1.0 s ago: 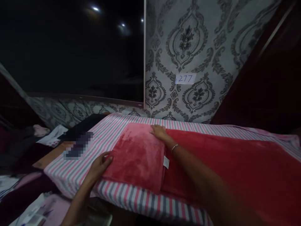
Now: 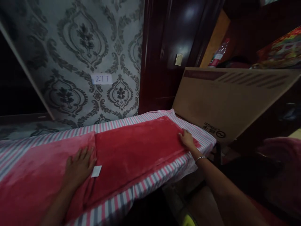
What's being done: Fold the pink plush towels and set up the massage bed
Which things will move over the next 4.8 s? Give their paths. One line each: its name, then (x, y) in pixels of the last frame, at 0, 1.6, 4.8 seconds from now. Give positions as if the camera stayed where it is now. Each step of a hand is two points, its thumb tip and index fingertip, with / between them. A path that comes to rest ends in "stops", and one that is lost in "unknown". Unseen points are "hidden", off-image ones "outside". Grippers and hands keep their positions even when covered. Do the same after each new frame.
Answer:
pink plush towel: (111, 160) (112, 162) (106, 165)
left hand: (92, 158)/(92, 148) (94, 161)/(93, 149) (124, 165)/(115, 148)
right hand: (179, 133)/(181, 129) (176, 129)/(177, 127) (162, 162)/(157, 157)

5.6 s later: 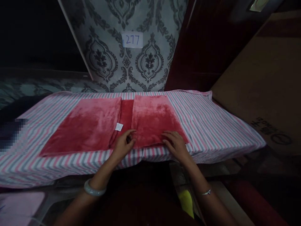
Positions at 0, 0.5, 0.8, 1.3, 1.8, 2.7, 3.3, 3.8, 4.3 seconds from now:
left hand: (135, 139)/(137, 131) (135, 130)/(139, 126) (138, 126)/(143, 121) (137, 120)/(140, 120) (132, 137)/(139, 137) (130, 144)/(138, 142) (133, 104)/(133, 104) (135, 102)/(133, 97) (146, 112)/(142, 105)
right hand: (163, 139)/(160, 135) (162, 138)/(160, 132) (164, 136)/(161, 133) (167, 134)/(164, 132) (173, 137)/(167, 135) (148, 134)/(144, 125) (140, 146)/(133, 136) (139, 148)/(133, 136) (143, 142)/(138, 132)

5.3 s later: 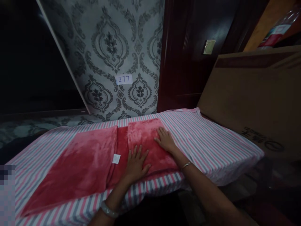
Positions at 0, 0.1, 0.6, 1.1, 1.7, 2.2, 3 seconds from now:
left hand: (149, 165)/(148, 151) (149, 166)/(148, 151) (142, 130)/(138, 123) (141, 132)/(135, 127) (117, 148)/(112, 140) (118, 150)/(113, 142) (147, 173)/(143, 158)
right hand: (155, 138)/(157, 129) (154, 140)/(157, 132) (150, 124)/(151, 119) (149, 130)/(151, 125) (150, 131)/(152, 126) (138, 142)/(138, 135) (173, 143)/(174, 138)

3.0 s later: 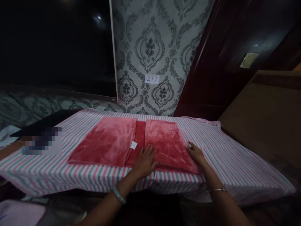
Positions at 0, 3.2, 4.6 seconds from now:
pink plush towel: (136, 143) (143, 142) (146, 145)
left hand: (158, 162)/(157, 150) (130, 154)/(125, 143) (117, 136)/(114, 137)
right hand: (186, 145)/(188, 142) (157, 121)/(154, 116) (170, 167)/(171, 163)

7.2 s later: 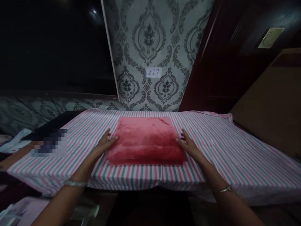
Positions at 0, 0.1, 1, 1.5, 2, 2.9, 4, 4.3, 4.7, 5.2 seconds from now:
left hand: (118, 134)/(111, 128) (120, 124)/(114, 117) (134, 123)/(131, 120) (134, 122)/(131, 118) (144, 150)/(143, 137) (139, 136)/(138, 127) (140, 129)/(138, 122) (135, 145)/(134, 134) (134, 151)/(132, 139) (128, 163)/(128, 146)
right hand: (175, 138)/(179, 129) (170, 127)/(173, 119) (154, 122)/(154, 121) (154, 121)/(155, 119) (148, 146)/(147, 135) (155, 129)/(156, 122) (152, 127)/(153, 120) (160, 148)/(159, 137) (161, 154)/(159, 143) (168, 164)/(167, 146)

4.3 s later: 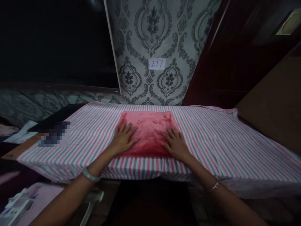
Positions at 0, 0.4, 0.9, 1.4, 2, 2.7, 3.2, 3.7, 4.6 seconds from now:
pink plush towel: (148, 132) (148, 132) (148, 134) (149, 127) (150, 144) stops
left hand: (137, 138)/(135, 127) (135, 143)/(134, 132) (130, 155)/(130, 139) (114, 131)/(119, 121) (125, 113)/(123, 112) (145, 129)/(143, 121) (146, 128)/(142, 120) (134, 127)/(130, 120) (144, 157)/(142, 140)
right hand: (162, 141)/(161, 131) (162, 147)/(161, 136) (170, 156)/(169, 140) (185, 133)/(179, 121) (176, 112)/(175, 113) (153, 125)/(155, 120) (154, 126)/(155, 119) (164, 128)/(166, 122) (156, 154)/(156, 140)

